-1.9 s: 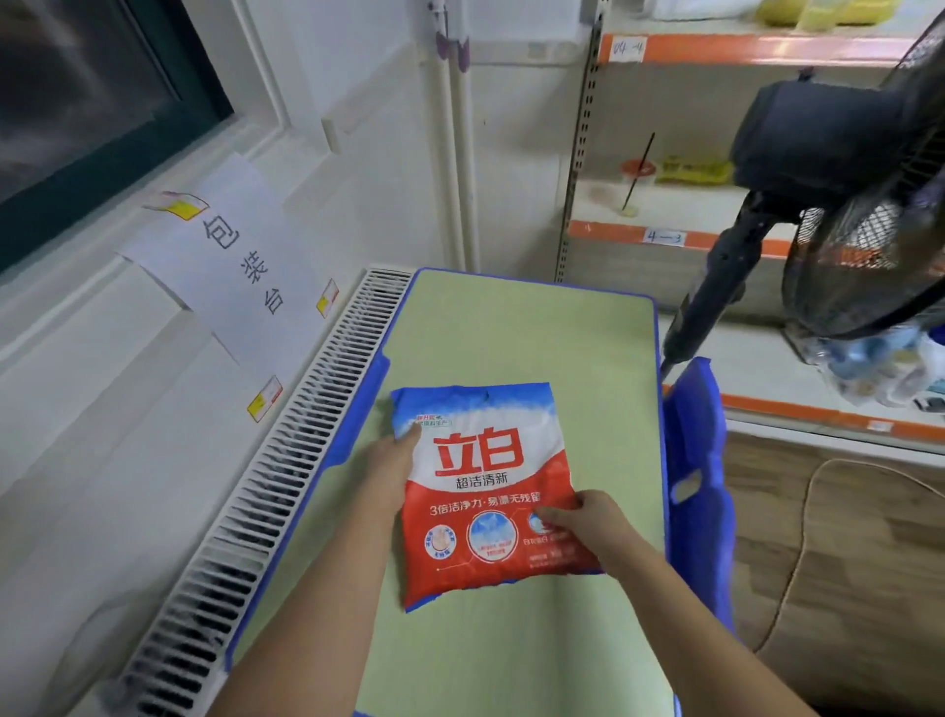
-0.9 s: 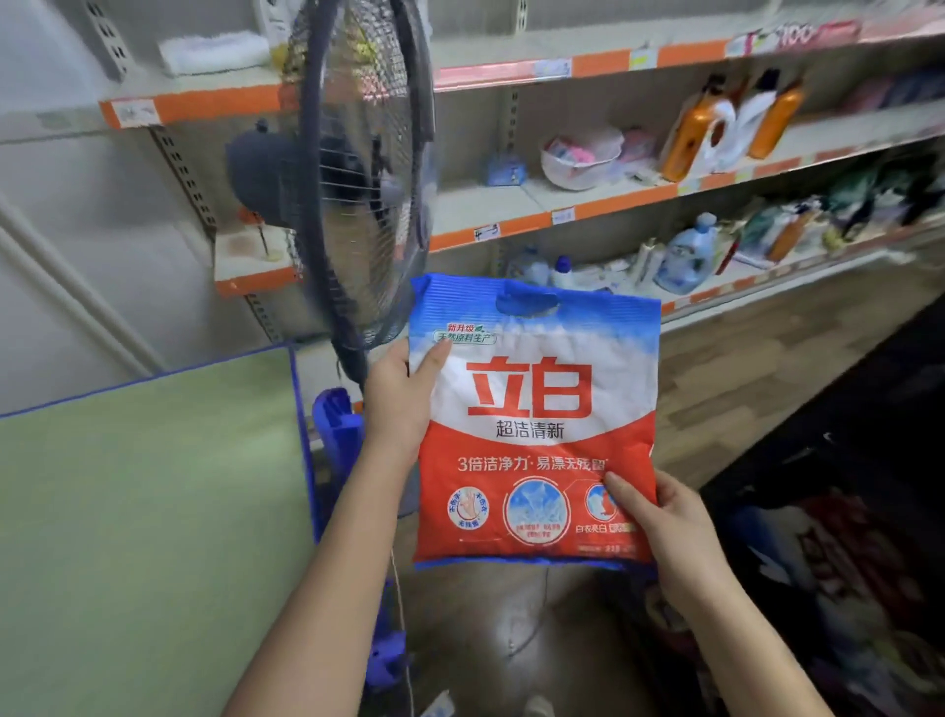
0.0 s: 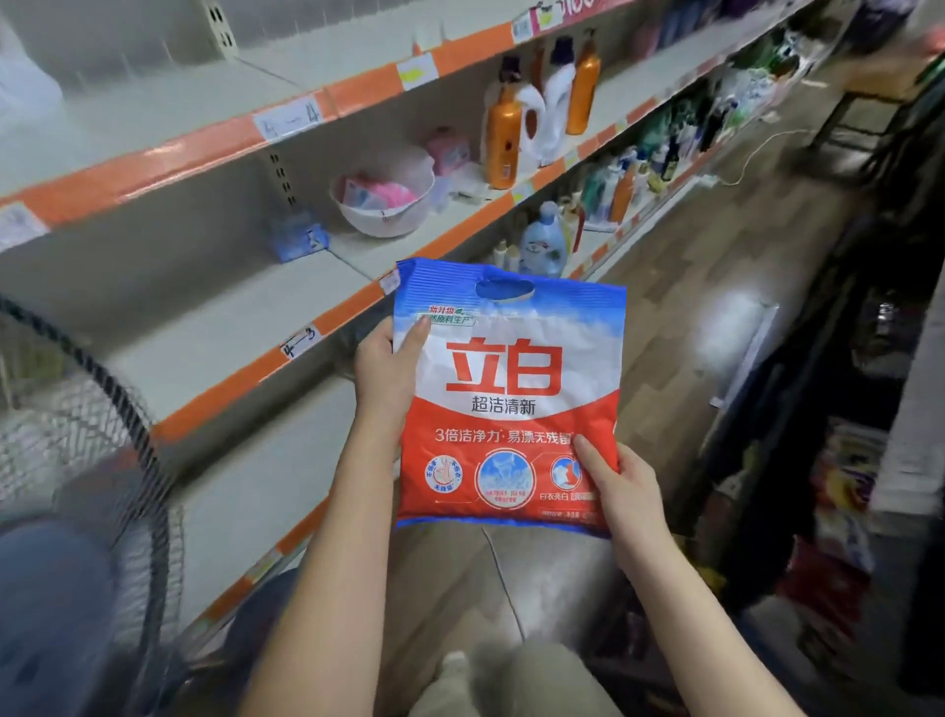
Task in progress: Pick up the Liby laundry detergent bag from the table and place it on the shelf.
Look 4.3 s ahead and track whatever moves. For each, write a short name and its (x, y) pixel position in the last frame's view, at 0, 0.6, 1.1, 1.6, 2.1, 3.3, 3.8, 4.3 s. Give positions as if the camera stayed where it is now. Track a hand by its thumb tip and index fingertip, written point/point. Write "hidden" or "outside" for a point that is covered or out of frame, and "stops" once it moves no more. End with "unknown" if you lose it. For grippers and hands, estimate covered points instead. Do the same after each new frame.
large red, white and blue Liby detergent bag: (508, 399) (603, 208) (680, 138) (780, 83) (897, 18) outside outside hidden
left hand: (425, 316)/(429, 318) (559, 149)/(561, 152) (655, 87)/(657, 90) (768, 34)/(772, 31) outside outside outside unknown
right hand: (576, 435)/(573, 441) (645, 236)/(644, 244) (712, 163)/(709, 172) (802, 110)/(799, 119) (915, 47)/(911, 54) outside outside unknown

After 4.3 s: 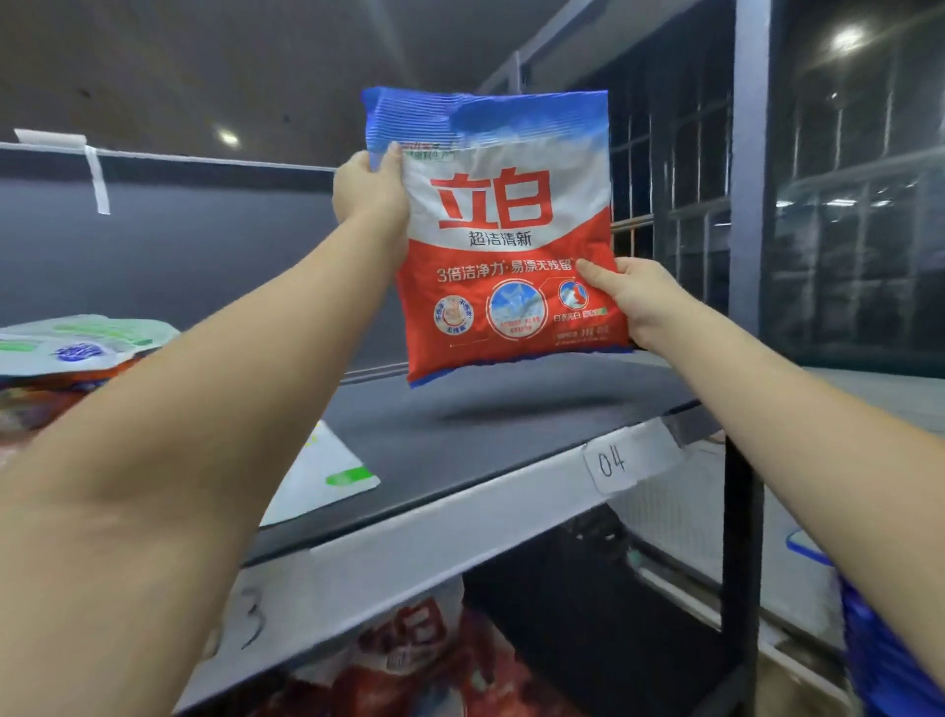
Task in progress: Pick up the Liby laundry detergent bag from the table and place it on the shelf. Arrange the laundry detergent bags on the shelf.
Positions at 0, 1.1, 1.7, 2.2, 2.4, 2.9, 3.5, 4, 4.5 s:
large red, white and blue Liby detergent bag: (502, 234) (473, 291) stops
orange Tide detergent bag: hidden hidden (222, 385) (222, 385) (222, 385) (222, 385) (201, 395) (164, 385) (234, 313)
left hand: (393, 144)/(402, 168) (422, 236)/(428, 248) (415, 264)/(413, 282) (332, 325)/(315, 337) (200, 329)/(171, 333) outside outside (73, 396)/(71, 402) (146, 293)/(111, 316)
right hand: (572, 259)/(571, 273) (515, 313)/(520, 314) (525, 305)/(532, 300) (434, 331)/(448, 340) (315, 363)/(320, 370) (193, 362)/(192, 358) (157, 409)/(210, 389) (218, 382)/(218, 384) (281, 273)/(288, 289)

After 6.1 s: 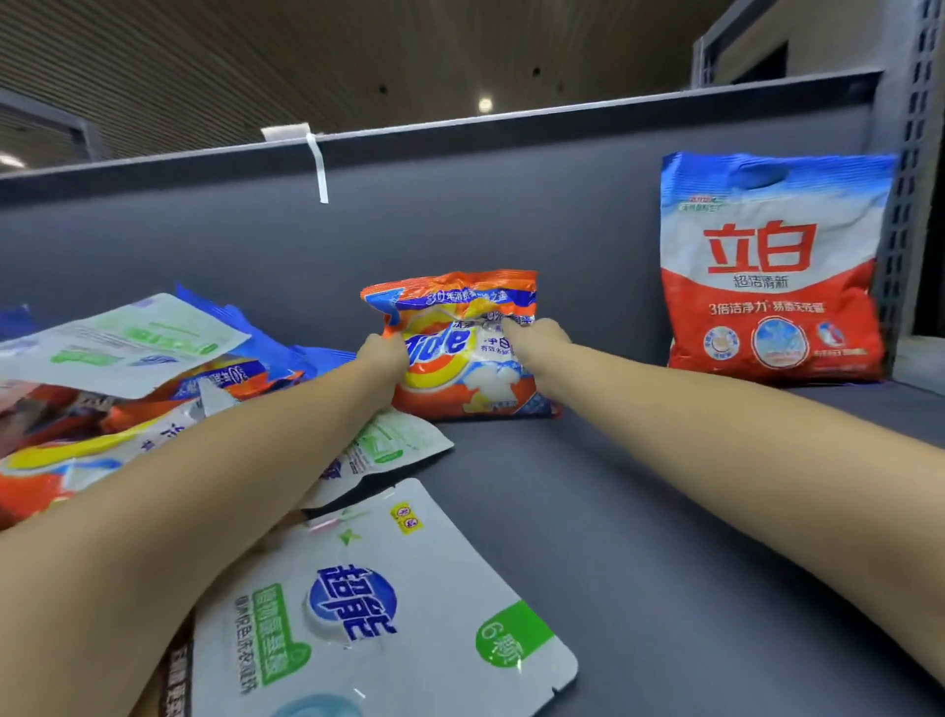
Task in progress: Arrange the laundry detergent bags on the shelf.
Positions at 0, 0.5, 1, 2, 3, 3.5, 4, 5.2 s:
left hand: (404, 336)/(402, 347) (392, 317)/(392, 327) (130, 358)/(130, 378) outside (274, 196)/(252, 224) (723, 243)/(719, 250) (649, 344)/(635, 359) outside
right hand: (505, 318)/(510, 340) (534, 312)/(531, 316) (334, 372)/(337, 365) outside (580, 313)/(604, 273) (921, 300)/(930, 302) (833, 327)/(833, 326) outside

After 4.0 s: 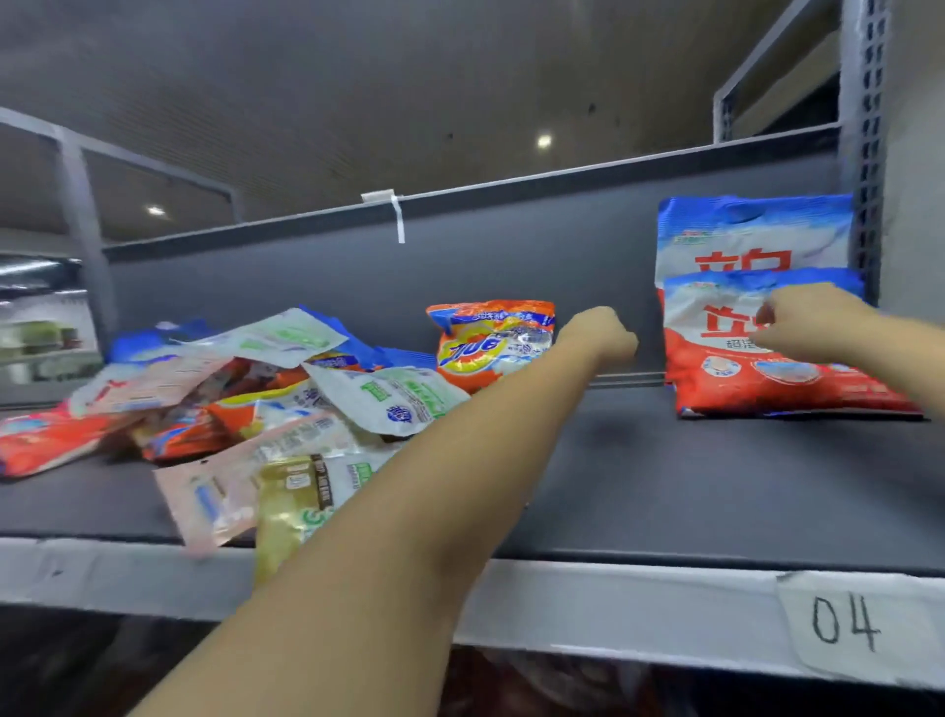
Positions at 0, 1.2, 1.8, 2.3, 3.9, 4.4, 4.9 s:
red, white and blue Liby detergent bag: (59, 429) (59, 429) (45, 418) outside (285, 322) (771, 357) (803, 380)
left hand: (616, 341)/(610, 354) outside (30, 412)/(36, 410) outside (216, 283)/(206, 311) unknown
right hand: (758, 329)/(767, 329) (2, 446)/(41, 445) (16, 430)/(79, 421) outside (319, 420)/(325, 400) (922, 410)/outside (915, 357)/outside

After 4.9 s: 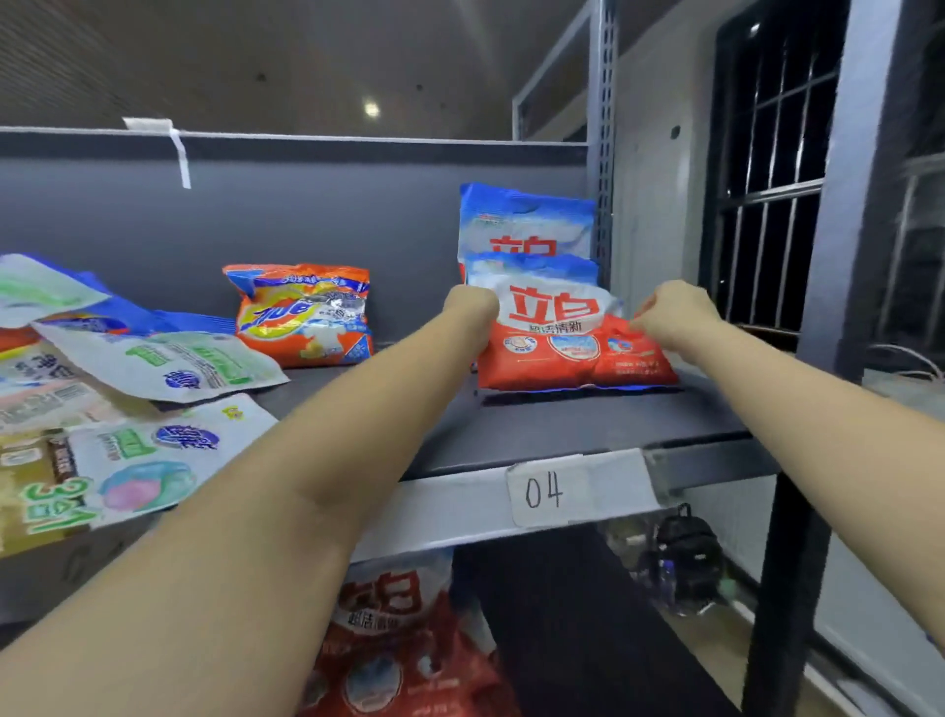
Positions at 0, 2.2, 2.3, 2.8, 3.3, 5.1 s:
red, white and blue Liby detergent bag: hidden outside outside outside outside (492, 307)
left hand: (484, 300)/(492, 300) outside outside outside outside (411, 271)/(406, 267)
right hand: (621, 315)/(643, 323) outside outside outside outside (505, 279)/(525, 285)

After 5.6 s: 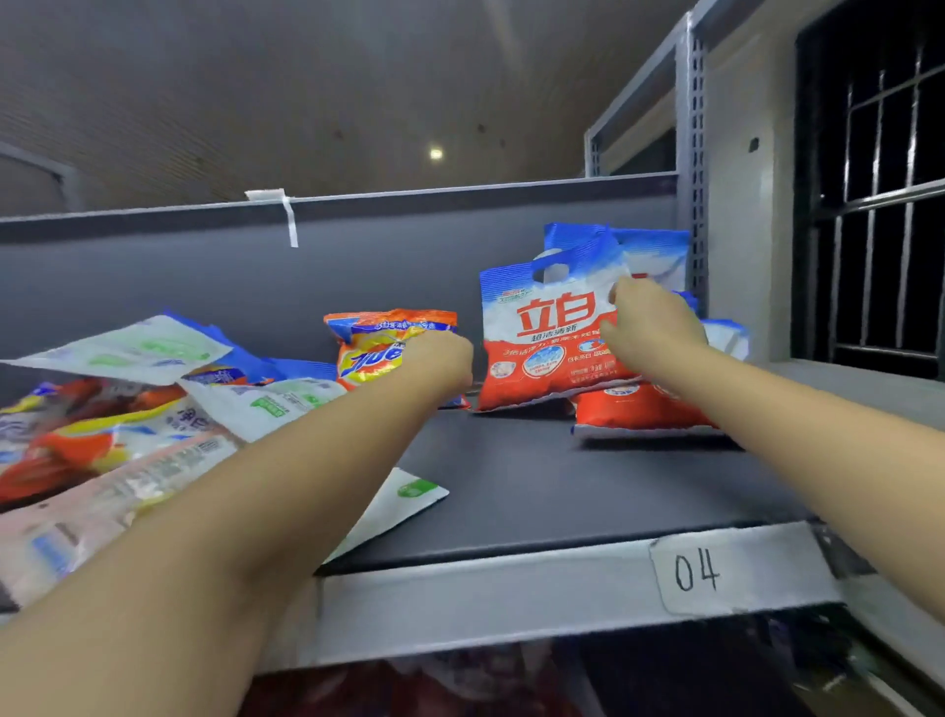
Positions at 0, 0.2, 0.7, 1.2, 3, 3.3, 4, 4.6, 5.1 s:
orange Tide detergent bag: outside outside outside outside outside (177, 271) (376, 387) (287, 410) (287, 410)
white and gold 3-in-1 laundry pod pouch: (384, 506) (384, 506) (384, 506) (384, 506) (384, 506) (384, 506) (384, 506) (347, 499) (341, 498)
white and green laundry pod pouch: (273, 405) (273, 405) (273, 405) (273, 405) (273, 405) (273, 405) (273, 405) (291, 436) (288, 422)
left hand: (456, 361)/(449, 364) (373, 380)/(368, 383) outside outside outside unknown
right hand: (620, 311)/(621, 298) (509, 373)/(510, 361) (157, 402)/(176, 385) outside outside/(8, 283) (212, 265)/(223, 288) (424, 375)/(445, 380) (276, 513)/(383, 530) (262, 522)/(364, 523)

